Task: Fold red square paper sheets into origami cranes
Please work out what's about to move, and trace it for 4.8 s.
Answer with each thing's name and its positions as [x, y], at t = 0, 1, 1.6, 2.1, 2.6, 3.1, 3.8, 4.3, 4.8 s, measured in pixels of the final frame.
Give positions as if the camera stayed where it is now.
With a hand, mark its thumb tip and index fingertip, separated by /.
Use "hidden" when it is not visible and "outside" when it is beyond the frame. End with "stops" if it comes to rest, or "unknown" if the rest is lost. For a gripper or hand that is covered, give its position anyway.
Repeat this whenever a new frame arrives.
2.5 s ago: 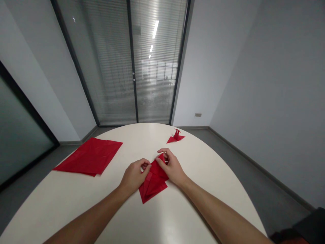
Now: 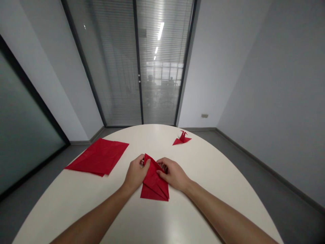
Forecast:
partly folded red paper: [154, 180] [153, 171] [155, 169] [156, 169] [158, 173] [161, 174] [158, 166] [156, 165] [155, 163]
left hand: [150, 160]/[149, 165] [142, 157]/[142, 151] [153, 169]/[156, 163] [153, 172]/[156, 165] [157, 180]/[163, 172] [158, 188]/[164, 175] [151, 176]/[158, 167] [153, 175]/[157, 166] [154, 175]/[157, 168]
right hand: [159, 172]/[156, 166] [155, 178]/[154, 162] [161, 168]/[156, 164] [159, 176]/[157, 160] [164, 171]/[157, 162] [163, 170]/[163, 156] [163, 170]/[160, 157] [161, 176]/[157, 161] [161, 170]/[158, 171]

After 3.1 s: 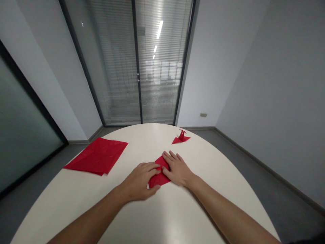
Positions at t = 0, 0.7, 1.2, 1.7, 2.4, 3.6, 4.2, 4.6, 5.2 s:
partly folded red paper: [160, 171] [157, 164] [155, 163] [155, 162] [156, 160] [155, 164] [156, 163] [158, 161] [156, 160]
left hand: [157, 186]/[163, 173] [150, 174]/[158, 165] [152, 173]/[156, 164] [153, 173]/[157, 166] [149, 163]/[152, 162] [147, 166]/[150, 156] [152, 171]/[155, 161] [154, 171]/[158, 162] [151, 169]/[153, 168]
right hand: [163, 168]/[162, 154] [163, 168]/[159, 156] [160, 174]/[157, 160] [160, 168]/[158, 169] [162, 161]/[160, 160] [160, 171]/[155, 166] [157, 178]/[154, 162] [159, 173]/[155, 159] [159, 166]/[161, 168]

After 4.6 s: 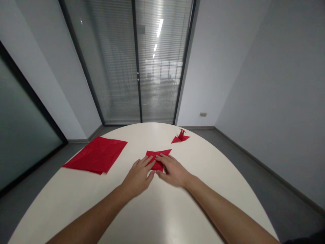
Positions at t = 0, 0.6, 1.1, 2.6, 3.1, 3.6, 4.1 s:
partly folded red paper: [157, 161] [155, 159] [156, 159] [154, 161] [152, 161] stops
left hand: [153, 171]/[157, 161] [150, 168]/[152, 168] [148, 166]/[151, 168] [150, 174]/[158, 167] [153, 174]/[157, 164] stops
right hand: [158, 172]/[155, 158] [159, 165]/[160, 168] [162, 163]/[158, 157] [159, 170]/[154, 163] [157, 172]/[153, 163] [162, 165]/[157, 162] [157, 169]/[155, 164]

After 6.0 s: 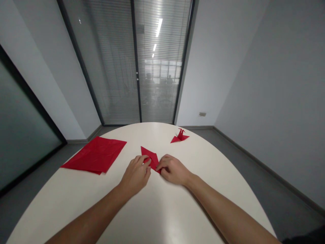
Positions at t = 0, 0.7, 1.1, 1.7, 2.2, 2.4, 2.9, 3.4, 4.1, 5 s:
left hand: [149, 166]/[153, 161] [153, 172]/[154, 161] [153, 174]/[154, 162] [152, 171]/[156, 162] [151, 170]/[152, 159] [151, 170]/[156, 162] [155, 172]/[157, 164] [154, 171]/[157, 162] [151, 170]/[156, 158] [149, 162]/[147, 149]
right hand: [164, 170]/[155, 172] [158, 173]/[152, 162] [158, 178]/[152, 163] [157, 178]/[152, 162] [156, 178]/[152, 159] [156, 176]/[153, 159] [159, 168]/[154, 158] [160, 164]/[157, 159] [164, 168]/[159, 166] [164, 167]/[163, 165]

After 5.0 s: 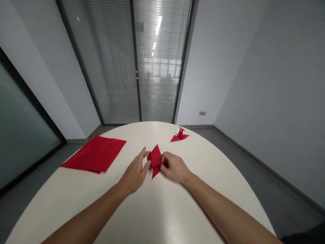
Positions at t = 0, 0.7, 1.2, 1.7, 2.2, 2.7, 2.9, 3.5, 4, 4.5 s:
left hand: [149, 161]/[146, 148] [147, 159]/[146, 149] [148, 159]/[148, 161] [146, 162]/[146, 162] [145, 162]/[146, 159] [147, 163]/[149, 159] [146, 163]/[148, 157] [144, 159]/[144, 157] [143, 160]/[142, 151] [141, 159]/[141, 149]
right hand: [164, 166]/[163, 164] [164, 167]/[162, 165] [162, 161]/[163, 160] [161, 159]/[162, 158] [162, 161]/[160, 156] [162, 158]/[162, 159] [162, 158]/[162, 156] [160, 164]/[157, 158] [156, 170]/[155, 161] [158, 172]/[154, 160]

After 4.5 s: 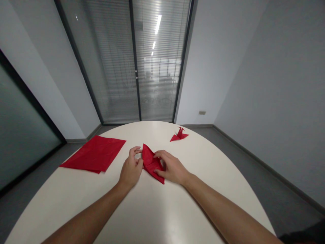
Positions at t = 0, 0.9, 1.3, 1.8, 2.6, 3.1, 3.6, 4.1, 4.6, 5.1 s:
left hand: [141, 159]/[140, 149] [144, 161]/[146, 157] [149, 166]/[153, 163] [154, 172]/[159, 164] [149, 177]/[160, 167] [155, 178]/[162, 167] [155, 178]/[164, 169] [155, 178]/[163, 169] [152, 172]/[160, 166] [150, 168]/[155, 161]
right hand: [157, 172]/[154, 159] [155, 173]/[153, 161] [160, 165]/[155, 164] [160, 165]/[155, 163] [169, 158]/[161, 153] [170, 156]/[165, 155] [164, 154]/[165, 150] [167, 151]/[167, 148] [162, 159]/[157, 154] [156, 170]/[154, 157]

